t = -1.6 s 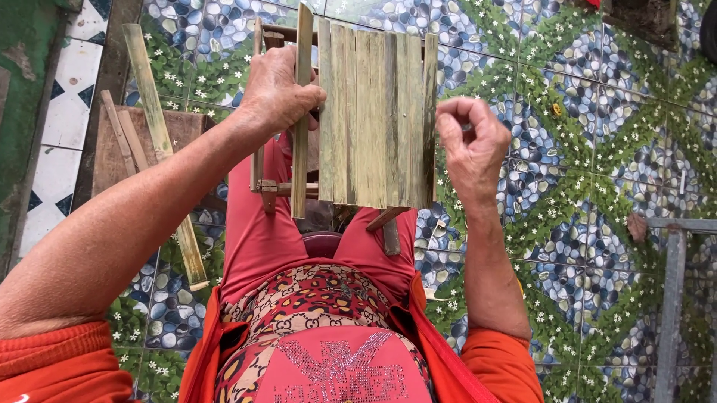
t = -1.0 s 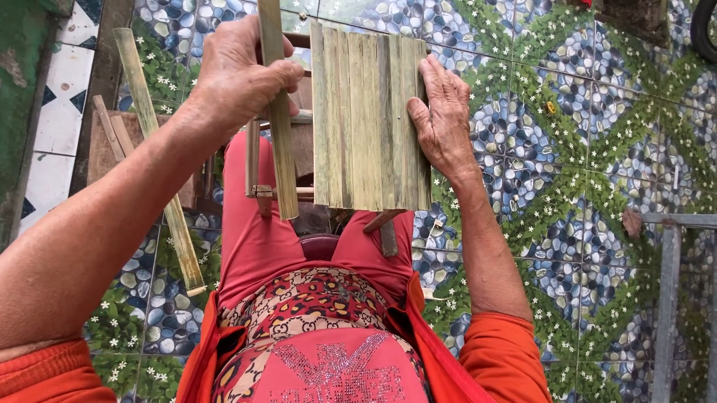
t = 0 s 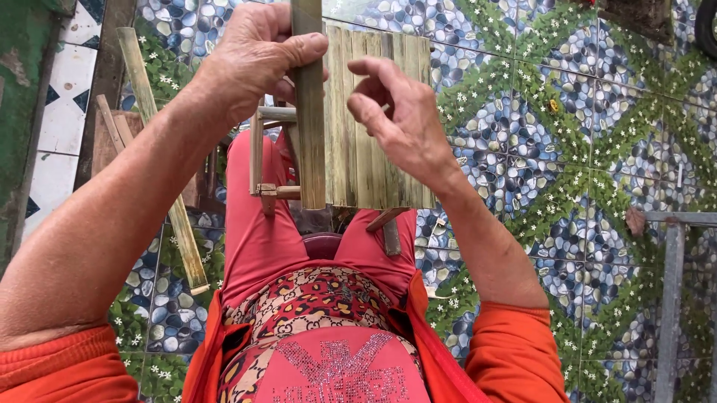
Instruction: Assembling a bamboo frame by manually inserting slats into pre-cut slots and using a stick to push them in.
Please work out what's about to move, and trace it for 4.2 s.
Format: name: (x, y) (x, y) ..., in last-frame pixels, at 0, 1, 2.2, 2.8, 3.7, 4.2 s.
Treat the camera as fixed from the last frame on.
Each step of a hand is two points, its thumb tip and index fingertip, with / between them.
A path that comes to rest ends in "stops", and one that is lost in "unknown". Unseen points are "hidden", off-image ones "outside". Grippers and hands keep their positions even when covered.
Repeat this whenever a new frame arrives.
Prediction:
left hand: (324, 41)/(325, 42) (303, 47)/(288, 39) (309, 75)/(289, 53) (307, 79)/(291, 52) (303, 79)/(290, 50) (302, 85)/(290, 52)
right hand: (351, 101)/(351, 71) (301, 172)/(275, 152) (298, 182)/(282, 163) (302, 190)/(291, 172) (310, 210)/(317, 177) (311, 202)/(315, 176)

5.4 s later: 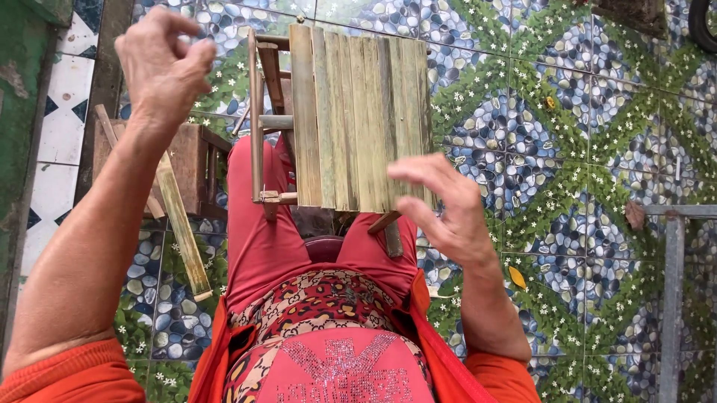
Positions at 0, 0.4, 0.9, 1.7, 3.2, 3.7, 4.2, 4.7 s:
left hand: (205, 49)/(203, 32) (243, 153)/(241, 147) (253, 166)/(252, 159) (263, 171)/(258, 164) (262, 171)/(257, 164) (266, 173)/(261, 165) (265, 172)/(260, 165) (243, 177)/(236, 168)
right hand: (396, 203)/(389, 177) (337, 254)/(331, 243) (312, 218)/(322, 208) (321, 208)/(328, 212) (345, 196)/(348, 202) (339, 204)/(340, 206) (328, 223)/(334, 207) (327, 226)/(329, 207)

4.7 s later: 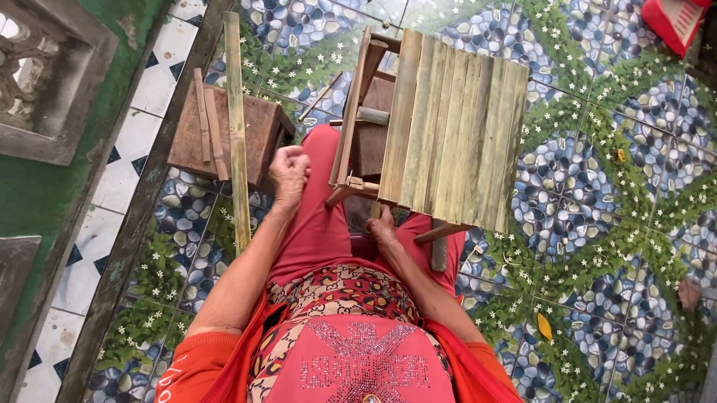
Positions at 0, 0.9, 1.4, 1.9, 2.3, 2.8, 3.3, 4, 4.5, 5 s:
medium bamboo slat with pale end: (376, 209) (382, 209) (401, 231) (402, 244) (400, 254) (399, 240) (405, 253) (476, 266) (684, 247) (371, 154)
left hand: (306, 160)/(301, 150) (287, 204)/(284, 201) (282, 200)/(282, 194) (283, 191)/(283, 184) (283, 191)/(285, 186) (289, 171)/(291, 161) (310, 153)/(311, 146) (313, 149)/(315, 143) (306, 144)/(307, 139) (324, 105)/(332, 84)
right hand: (367, 226)/(374, 208) (373, 236)/(378, 225) (405, 267)/(407, 260) (422, 298)/(420, 285) (438, 300)/(439, 291) (422, 289)/(426, 282) (441, 299)/(442, 292) (520, 346)/(508, 322) (545, 312)/(544, 296) (375, 281)/(359, 257)

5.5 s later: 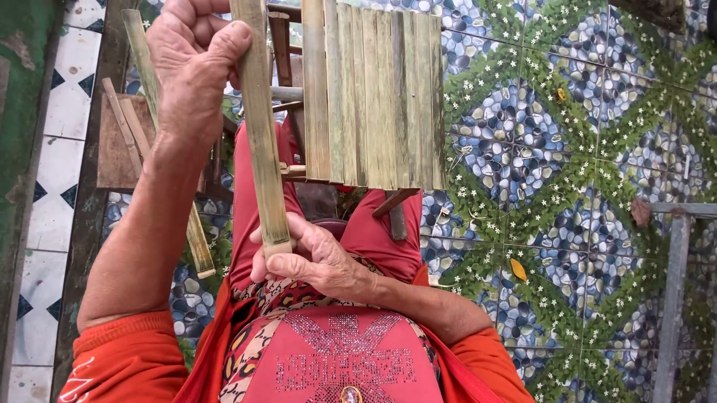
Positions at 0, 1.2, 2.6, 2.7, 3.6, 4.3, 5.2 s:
medium bamboo slat with pale end: (260, 118) (285, 104) (294, 113) stops
long green bamboo strip: (151, 90) (151, 90) (151, 90) (151, 90) (151, 90) (151, 132) (163, 136)
left hand: (246, 22)/(237, 10) (273, 45)/(266, 18) (282, 61)/(282, 58) (282, 61)/(282, 59) (225, 60)/(231, 58) (188, 194)/(156, 185) (217, 225)/(201, 230)
right hand: (273, 262)/(251, 238) (282, 242)/(270, 220) (294, 233)/(278, 211) (294, 233)/(278, 210) (316, 245)/(305, 232) (333, 224)/(331, 222) (331, 224)/(330, 222)

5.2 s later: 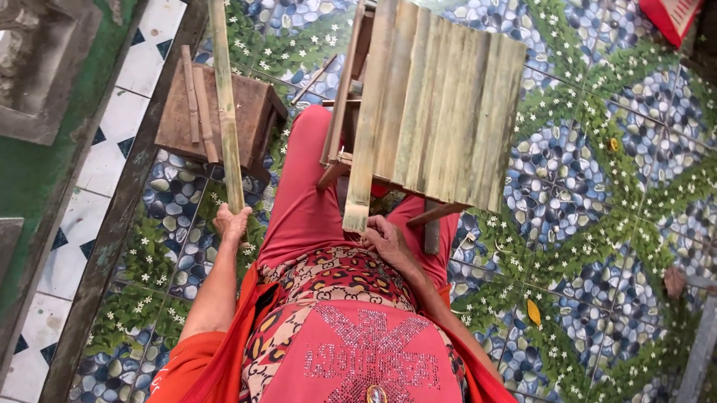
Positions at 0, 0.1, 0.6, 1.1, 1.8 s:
right hand: (365, 231)/(363, 228) (366, 232)/(365, 229) (394, 261)/(389, 251) (413, 262)/(409, 252) (363, 187)/(363, 188)

